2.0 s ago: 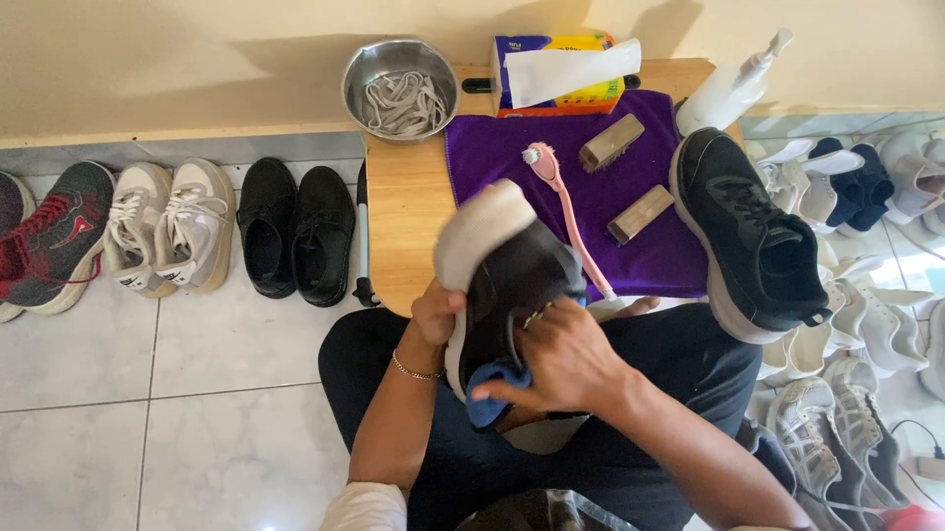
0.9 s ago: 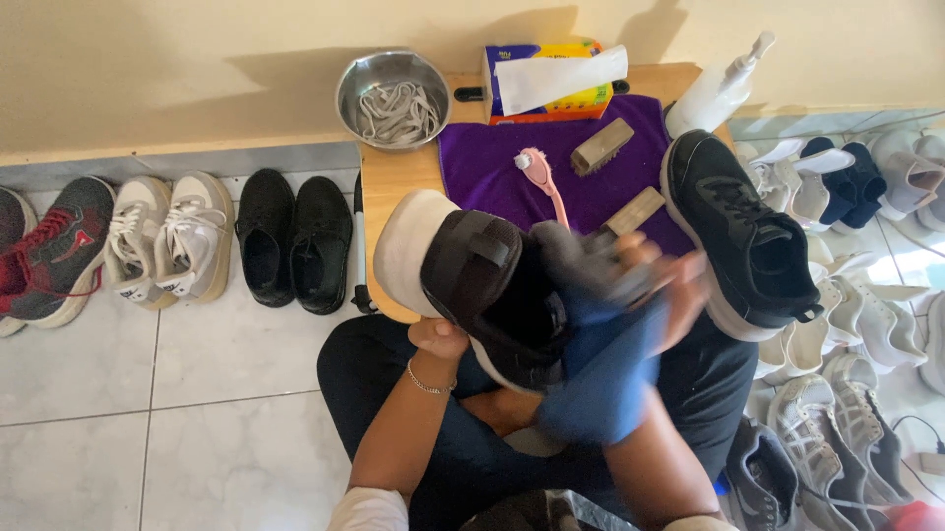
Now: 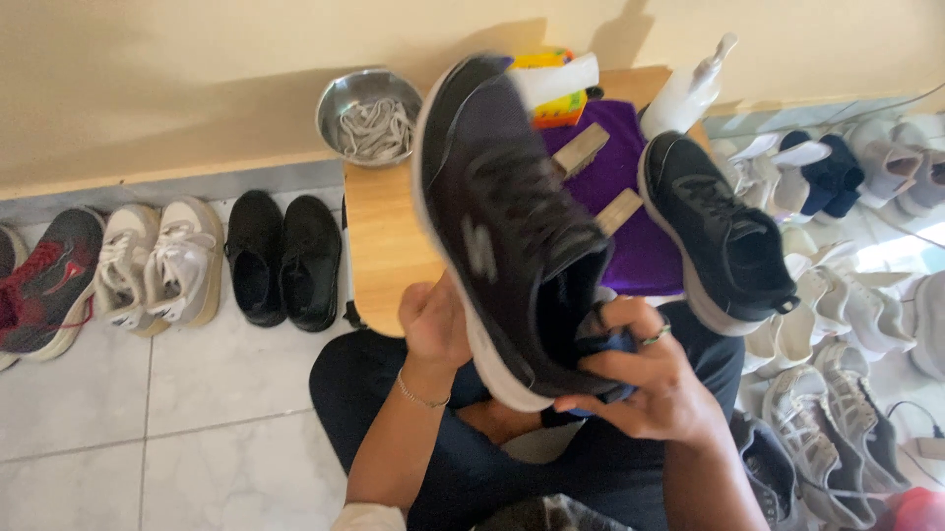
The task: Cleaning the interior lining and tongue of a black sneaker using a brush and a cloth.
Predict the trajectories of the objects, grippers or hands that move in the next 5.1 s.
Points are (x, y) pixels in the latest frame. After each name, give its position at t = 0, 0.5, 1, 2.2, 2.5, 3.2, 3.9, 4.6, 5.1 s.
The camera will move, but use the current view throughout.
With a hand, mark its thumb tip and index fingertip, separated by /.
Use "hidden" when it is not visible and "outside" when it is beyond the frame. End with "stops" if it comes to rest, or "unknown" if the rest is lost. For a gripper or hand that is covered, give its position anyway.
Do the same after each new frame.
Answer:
black sneaker with white sole: (509, 243) (465, 238) (451, 231) (441, 220) (431, 224) (412, 222) (413, 219) (418, 222) (469, 232)
blue and grey cloth: (605, 351) (647, 337) (703, 332) (517, 322) (513, 313) (502, 321) (500, 317) (506, 323) (532, 347)
pink long-handled brush: (524, 209) (524, 209) (524, 209) (524, 209) (524, 209) (524, 209) (585, 211) (534, 308) (551, 294)
left hand: (438, 292)/(471, 254) (462, 303)/(454, 246) (462, 303)/(448, 245) (445, 287)/(460, 260) (444, 289)/(451, 249) (408, 291)/(413, 240) (389, 276)/(403, 236) (406, 280)/(420, 241) (447, 285)/(472, 255)
right hand: (560, 411)/(579, 372) (683, 316)/(712, 300) (829, 327)/(889, 347) (529, 335)/(545, 300) (507, 316)/(514, 281) (599, 278)/(595, 254) (640, 273)/(642, 250) (597, 352)/(576, 319) (566, 321)/(564, 293)

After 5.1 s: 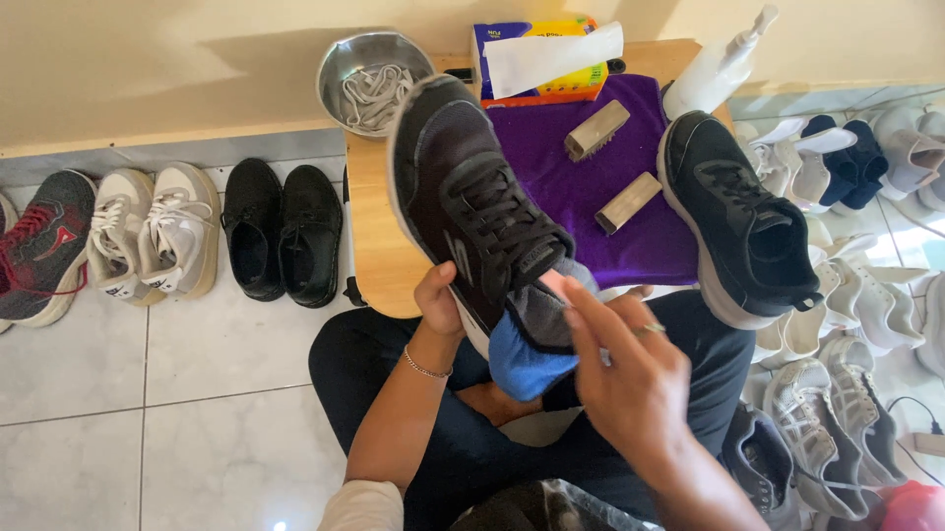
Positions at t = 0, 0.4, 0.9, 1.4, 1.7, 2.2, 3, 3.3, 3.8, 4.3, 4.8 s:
black sneaker with white sole: (475, 214) (444, 191) (481, 215) (442, 193) (386, 184) (394, 190) (462, 202) (455, 198) (474, 201) (447, 196) (465, 211)
blue and grey cloth: (534, 336) (518, 314) (547, 333) (537, 308) (483, 290) (479, 307) (496, 328) (508, 337) (498, 354) (744, 277) (520, 320)
pink long-handled brush: (569, 294) (597, 321) (586, 296) (554, 311) (647, 319) (661, 143) (653, 177) stops
left hand: (450, 268)/(477, 239) (425, 252)/(448, 220) (455, 275)/(482, 244) (424, 255)/(441, 228) (372, 241)/(382, 199) (363, 247)/(381, 201) (434, 263)/(450, 221) (432, 266)/(441, 219) (442, 274)/(456, 224) (422, 270)/(429, 211) (443, 290)/(451, 223)
right hand: (576, 316)/(575, 287) (662, 383)/(652, 356) (598, 323)/(588, 295) (608, 361)/(592, 337) (748, 382)/(741, 362) (672, 181)/(682, 163) (466, 375)/(499, 264) (506, 361)/(516, 295) (518, 330)/(530, 331) (706, 290)/(725, 287) (532, 337)/(514, 319)

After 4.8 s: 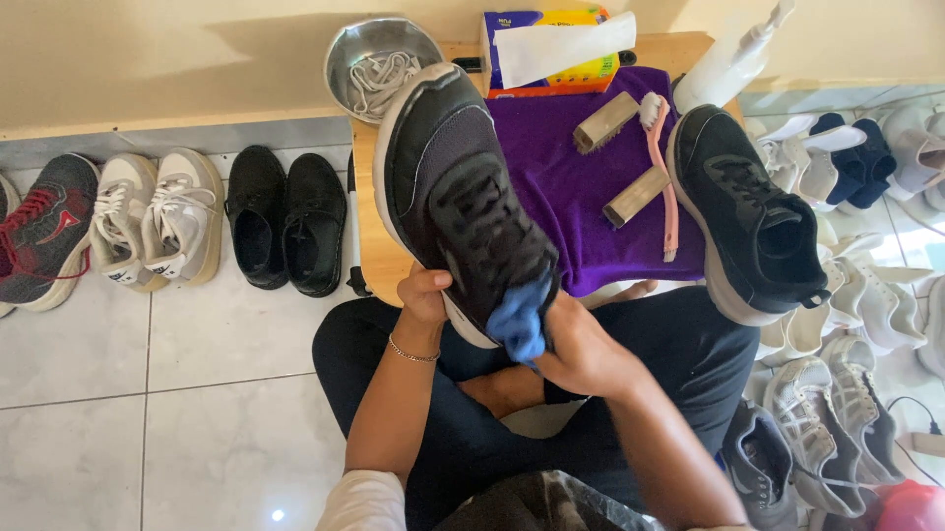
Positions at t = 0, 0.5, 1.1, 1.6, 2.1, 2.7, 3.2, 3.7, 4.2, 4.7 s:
black sneaker with white sole: (468, 207) (501, 219) (506, 232) (531, 228) (496, 217) (514, 235) (478, 222) (501, 234) (443, 206) (445, 200)
blue and grey cloth: (523, 317) hidden hidden (551, 363) (543, 329) (547, 329) (536, 345) (586, 325) (638, 304) (638, 314)
left hand: (445, 286)/(453, 218) (470, 283)/(486, 222) (467, 294)/(495, 243) (493, 289)/(505, 219) (474, 273)/(470, 204) (489, 267)/(498, 210) (444, 268)/(457, 204) (463, 282)/(473, 210) (408, 263)/(421, 205) (415, 263)/(421, 214)
right hand: (535, 335)/(517, 316) (535, 340)/(532, 328) (546, 368)/(525, 348) (579, 322)/(553, 251) (499, 336)/(520, 319) (513, 403)/(541, 333) (527, 333)/(523, 320) (533, 371)/(539, 364) (646, 296)/(658, 272) (693, 317)/(692, 281)

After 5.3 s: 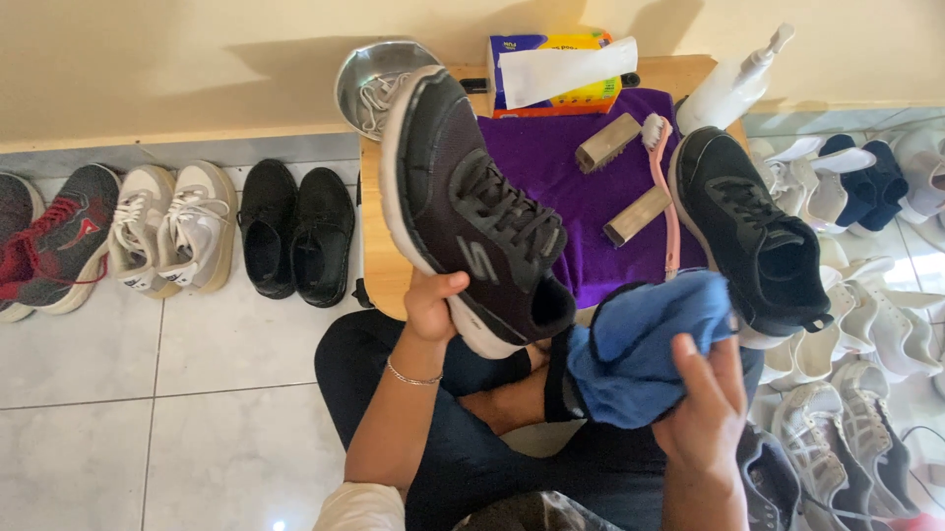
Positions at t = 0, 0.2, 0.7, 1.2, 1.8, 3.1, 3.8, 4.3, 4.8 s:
black sneaker with white sole: (472, 214) (477, 212) (436, 210) (441, 210) (458, 219) (554, 205) (463, 233) (365, 240) (366, 226)
blue and grey cloth: (647, 348) (593, 371) (555, 364) (542, 374) (527, 385) stops
left hand: (460, 283)/(455, 222) (474, 281)/(460, 221) (436, 275)/(433, 218) (438, 276)/(431, 221) (461, 288)/(447, 227) (524, 337)/(499, 209) (400, 242)/(430, 205) (320, 244)/(366, 197) (313, 252)/(346, 202)
right hand: (688, 347)/(692, 299) (606, 368)/(619, 312) (577, 381)/(578, 351) (569, 398)/(569, 388) (593, 343)/(613, 297) (629, 314)/(563, 282) (547, 374)/(590, 280) (678, 263)/(717, 226) (573, 297)/(576, 266)

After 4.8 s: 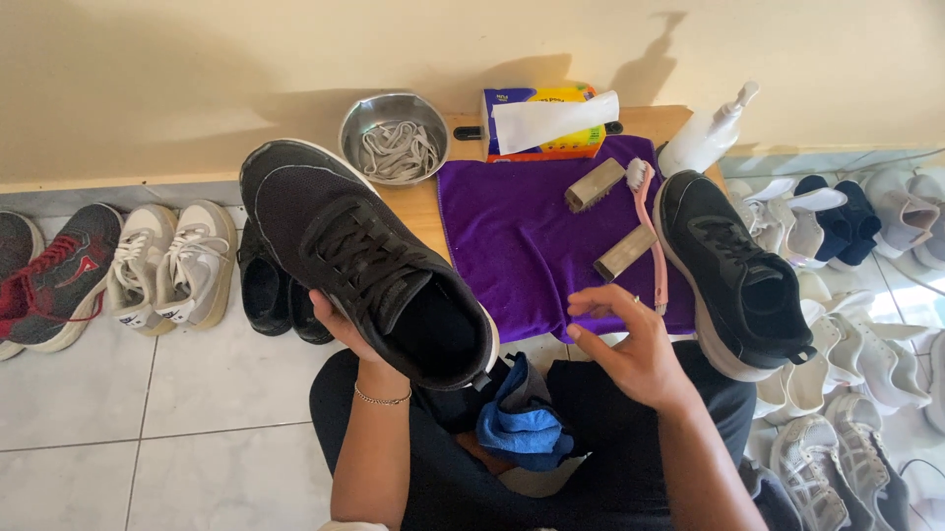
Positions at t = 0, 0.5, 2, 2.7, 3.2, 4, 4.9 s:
black sneaker with white sole: (366, 265) (367, 261) (426, 253) (372, 264) (365, 263) (359, 263) (373, 255)
pink long-handled brush: (653, 236) (653, 236) (653, 236) (653, 224) (675, 214) (556, 161) (440, 157)
left hand: (315, 292)/(347, 242) (324, 294)/(348, 246) (370, 282)/(393, 245) (313, 295)/(338, 249) (305, 298)/(327, 250) (302, 292)/(328, 243) (308, 290)/(339, 241)
right hand: (568, 332)/(569, 303) (716, 253)/(731, 231) (605, 273)/(619, 268) (654, 290)/(673, 254) (690, 261)/(695, 236) (532, 219)/(521, 212) (456, 180)/(456, 175)

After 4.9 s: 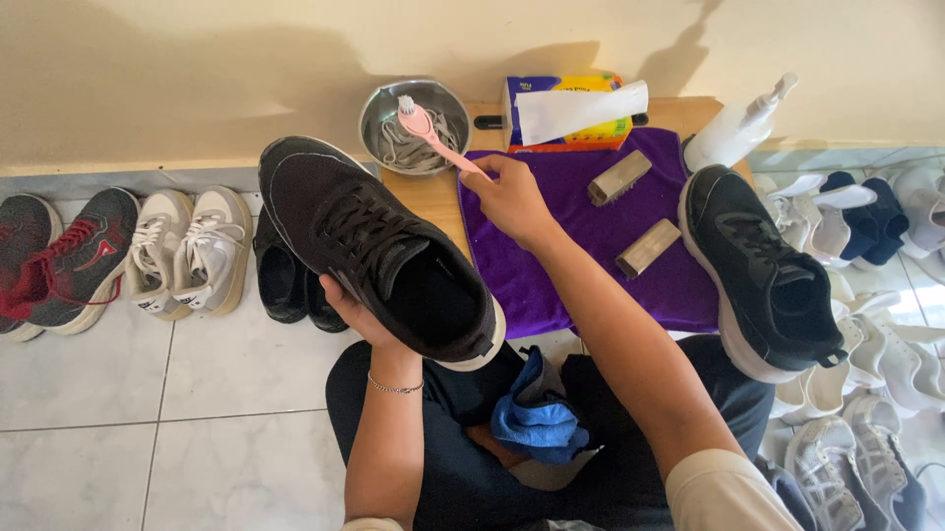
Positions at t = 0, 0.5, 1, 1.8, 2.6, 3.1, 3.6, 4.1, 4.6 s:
pink long-handled brush: (450, 155) (451, 160) (435, 127) (443, 148) (445, 147) (468, 107) (489, 81) (471, 107) (485, 102)
right hand: (466, 179)/(466, 173) (457, 170)/(463, 163) (475, 174)/(463, 152) (471, 174)/(458, 153) (477, 174)/(465, 153) (504, 164)/(486, 137) (513, 155)/(500, 124) (497, 174)/(486, 147) (510, 163)/(509, 112)

